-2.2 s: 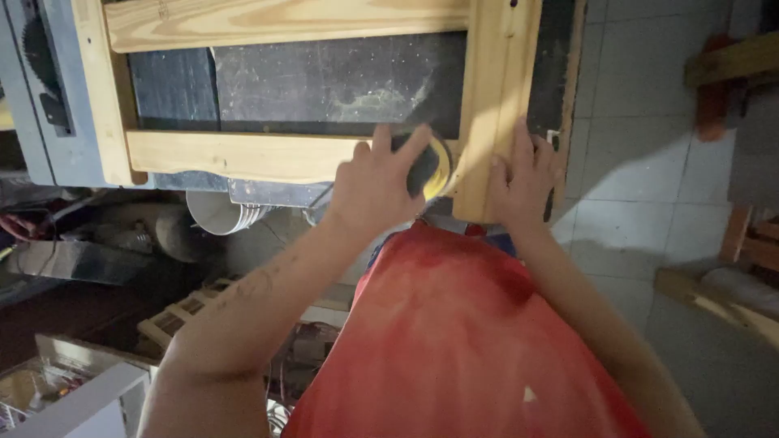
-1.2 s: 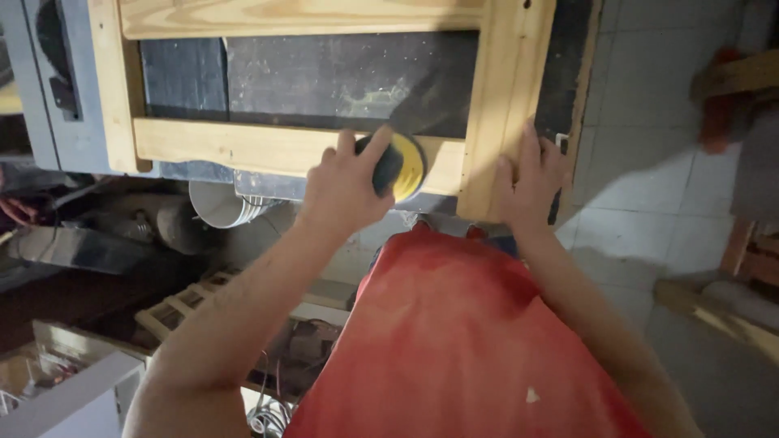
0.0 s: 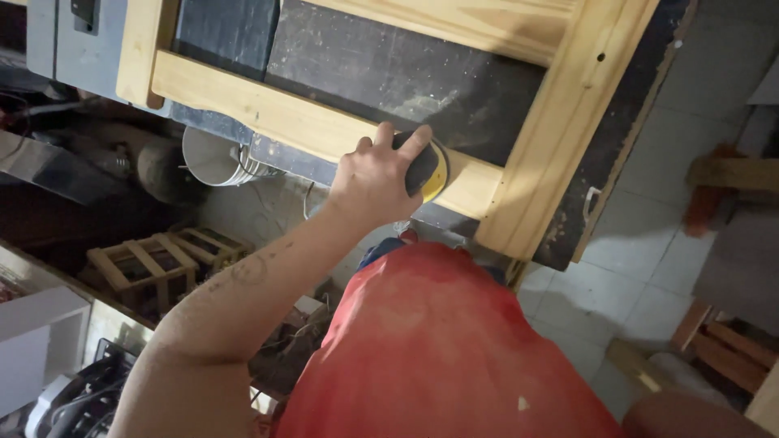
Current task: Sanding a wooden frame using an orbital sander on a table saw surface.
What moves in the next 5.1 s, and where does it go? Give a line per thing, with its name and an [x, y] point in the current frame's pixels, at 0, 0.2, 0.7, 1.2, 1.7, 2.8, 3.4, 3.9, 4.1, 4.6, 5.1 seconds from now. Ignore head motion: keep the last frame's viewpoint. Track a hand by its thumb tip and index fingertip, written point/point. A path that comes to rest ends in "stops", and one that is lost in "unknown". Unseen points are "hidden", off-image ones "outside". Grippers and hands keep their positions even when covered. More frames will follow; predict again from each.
yellow and black orbital sander: [414, 169] [412, 166] [439, 169] [446, 175] [451, 187] [313, 123] [425, 171] [289, 113] [262, 104] [327, 121] [323, 137]
left hand: [409, 194]/[425, 131] [407, 189]/[421, 127] [435, 196]/[458, 134] [436, 198]/[464, 142] [443, 222]/[473, 158] [317, 125]/[291, 68] [439, 183]/[441, 128] [288, 112]/[276, 60] [261, 100]/[241, 53] [333, 124]/[332, 75] [321, 148]/[329, 96]
right hand: [557, 168]/[576, 157] [599, 162]/[614, 159] [670, 162]/[657, 176] [520, 178]/[569, 136] [524, 173]/[568, 136] [522, 177]/[563, 140] [527, 170]/[582, 138] [505, 158]/[560, 123] [506, 155]/[562, 122] stops

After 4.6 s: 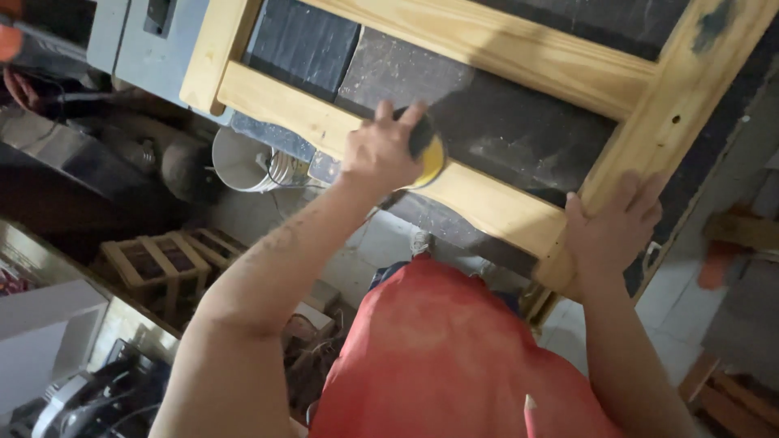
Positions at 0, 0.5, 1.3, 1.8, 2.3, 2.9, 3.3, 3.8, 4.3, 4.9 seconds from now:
yellow and black orbital sander: [413, 151] [407, 165] [405, 138] [414, 179] [330, 148] [311, 139] [418, 194] [303, 144] [223, 82] [311, 111]
left hand: [419, 154]/[423, 108] [404, 176]/[418, 127] [410, 138]/[415, 96] [421, 193]/[430, 146] [336, 156]/[328, 112] [318, 148]/[299, 100] [435, 212]/[425, 168] [306, 146]/[286, 107] [217, 67]/[200, 36] [317, 98]/[307, 58]

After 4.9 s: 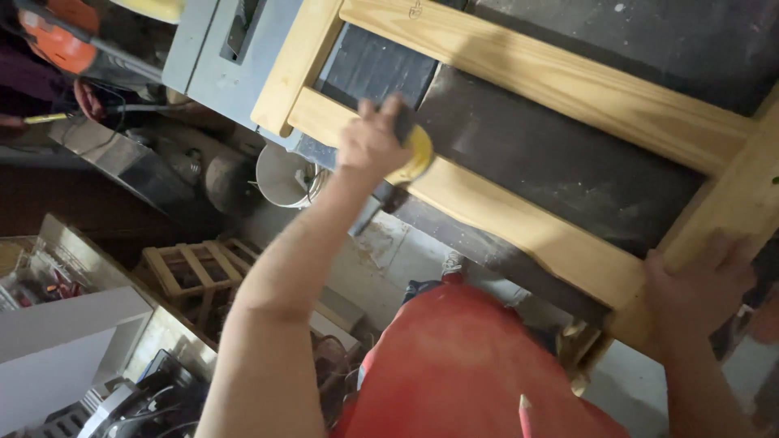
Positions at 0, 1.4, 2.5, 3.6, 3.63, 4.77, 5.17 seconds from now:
yellow and black orbital sander: [400, 147] [342, 116] [507, 214] [441, 174] [451, 179] [326, 114] [317, 107]
left hand: [410, 136]/[401, 97] [347, 104]/[328, 62] [537, 216]/[533, 174] [450, 177]/[450, 137] [466, 183]/[463, 143] [333, 110]/[319, 65] [321, 101]/[306, 62]
right hand: [655, 258]/[727, 236] [657, 253]/[723, 233] [655, 253]/[725, 235] [657, 253]/[721, 235] [659, 253]/[721, 236] [657, 253]/[708, 250] [663, 253]/[720, 247]

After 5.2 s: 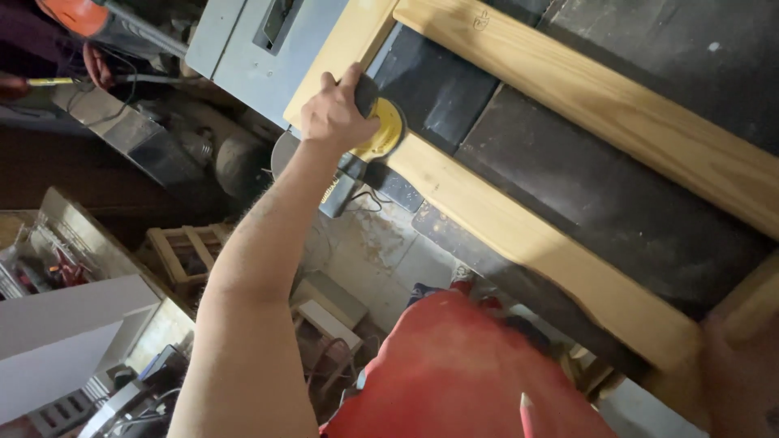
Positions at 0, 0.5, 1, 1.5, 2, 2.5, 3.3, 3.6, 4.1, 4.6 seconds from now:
yellow and black orbital sander: [368, 123] [418, 150] [355, 127] [354, 118] [367, 108] [336, 141] [334, 143] [349, 113] [395, 152] [336, 108]
left hand: [374, 117]/[361, 71] [442, 148]/[430, 96] [381, 104]/[378, 62] [365, 78]/[367, 52] [380, 62]/[378, 45] [350, 112]/[352, 93] [350, 118]/[352, 95] [361, 73]/[363, 51] [423, 121]/[424, 106] [361, 81]/[366, 55]
right hand: [715, 316]/[778, 318] [508, 252]/[546, 210] [458, 208]/[493, 162] [458, 212]/[487, 162] [459, 209]/[488, 161] [461, 206]/[483, 158] [456, 205]/[484, 159] [458, 209]/[489, 160] [447, 207]/[474, 157] [456, 212]/[487, 160]

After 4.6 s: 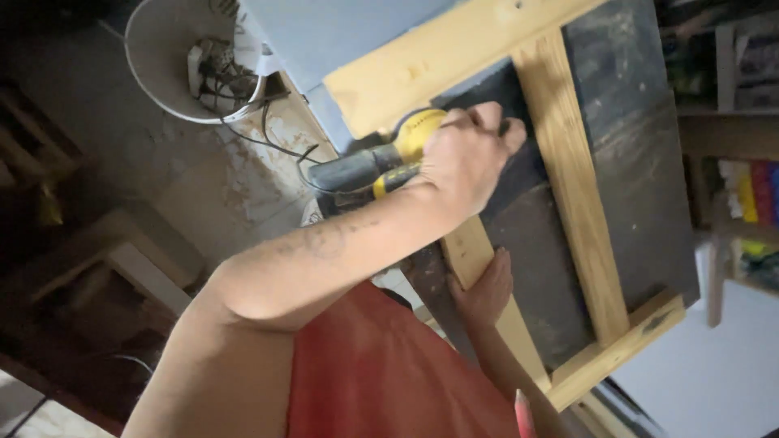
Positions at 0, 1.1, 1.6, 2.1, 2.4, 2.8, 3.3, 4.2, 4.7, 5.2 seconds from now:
yellow and black orbital sander: [421, 145] [482, 218] [535, 328] [501, 268] [490, 200] [542, 269] [536, 326] [519, 280] [572, 384] [584, 419]
left hand: [484, 149]/[508, 128] [500, 218]/[522, 167] [535, 338]/[574, 310] [495, 287]/[535, 244] [502, 204]/[529, 151] [562, 280]/[582, 238] [531, 333]/[573, 311] [514, 289]/[548, 248] [557, 396]/[597, 372] [573, 430]/[607, 412]
right hand: [447, 274]/[502, 249] [488, 325]/[533, 311] [487, 332]/[526, 309] [484, 332]/[526, 317] [489, 334]/[526, 316] [489, 335]/[531, 316] [492, 337]/[540, 321] [573, 383]/[594, 386] [593, 414]/[597, 394] [594, 418]/[601, 401]

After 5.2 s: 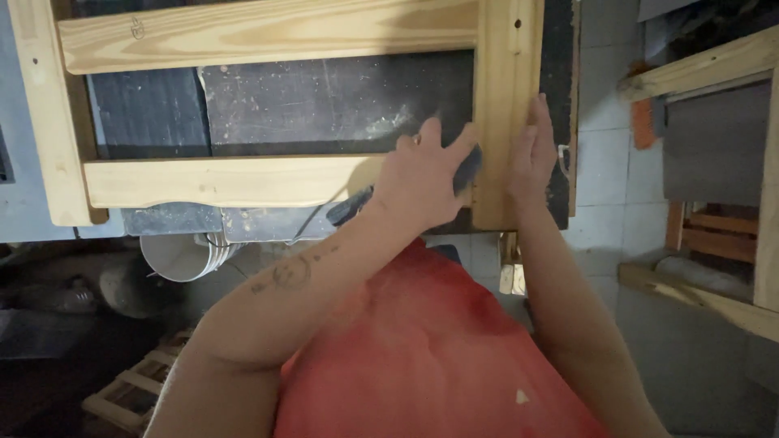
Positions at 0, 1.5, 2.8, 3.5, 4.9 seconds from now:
yellow and black orbital sander: [448, 170] [116, 194] [187, 194] [79, 206] [138, 26]
left hand: [453, 193]/[470, 128] [132, 192]/[77, 158] [209, 202]/[179, 157] [98, 208]/[40, 172] outside
right hand: [536, 132]/[540, 99] [334, 206]/[335, 159] [319, 207]/[315, 152] [320, 206]/[317, 152] [316, 214]/[311, 157]

